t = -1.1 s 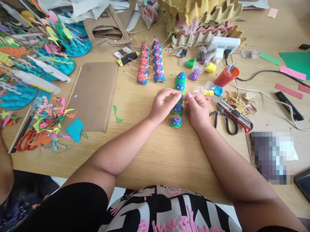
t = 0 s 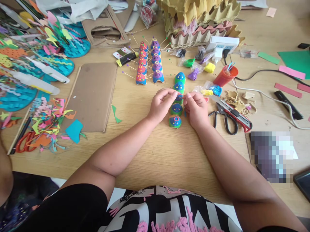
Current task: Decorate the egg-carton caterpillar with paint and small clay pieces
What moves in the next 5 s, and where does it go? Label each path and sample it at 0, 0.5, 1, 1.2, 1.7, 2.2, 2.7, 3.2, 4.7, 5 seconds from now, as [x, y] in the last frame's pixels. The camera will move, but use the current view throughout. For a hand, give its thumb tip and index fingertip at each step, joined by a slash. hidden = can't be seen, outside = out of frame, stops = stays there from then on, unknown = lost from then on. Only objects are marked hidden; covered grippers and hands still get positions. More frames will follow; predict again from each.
left hand: [177, 92]/[178, 96] [180, 95]/[179, 97] [180, 94]/[177, 97] [181, 94]/[176, 99] [184, 98]/[182, 95] [182, 95]/[179, 98] [181, 95]/[178, 99] [183, 97]/[180, 95] [181, 94]/[180, 98] [181, 94]/[178, 99]
right hand: [187, 92]/[185, 102] [187, 93]/[184, 104] [185, 93]/[184, 101] [186, 93]/[184, 102] [188, 92]/[185, 104] [186, 93]/[184, 102] [181, 96]/[181, 98] [184, 94]/[183, 102] [189, 92]/[189, 102] [189, 92]/[186, 103]

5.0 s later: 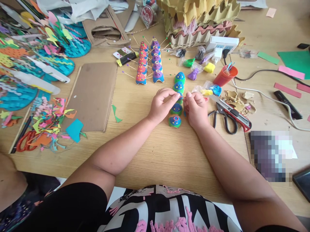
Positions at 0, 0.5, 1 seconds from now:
left hand: [181, 94]/[178, 98] [180, 92]/[176, 99] [174, 88]/[177, 95]
right hand: [188, 91]/[186, 102] [182, 95]/[182, 94] [189, 91]/[189, 102]

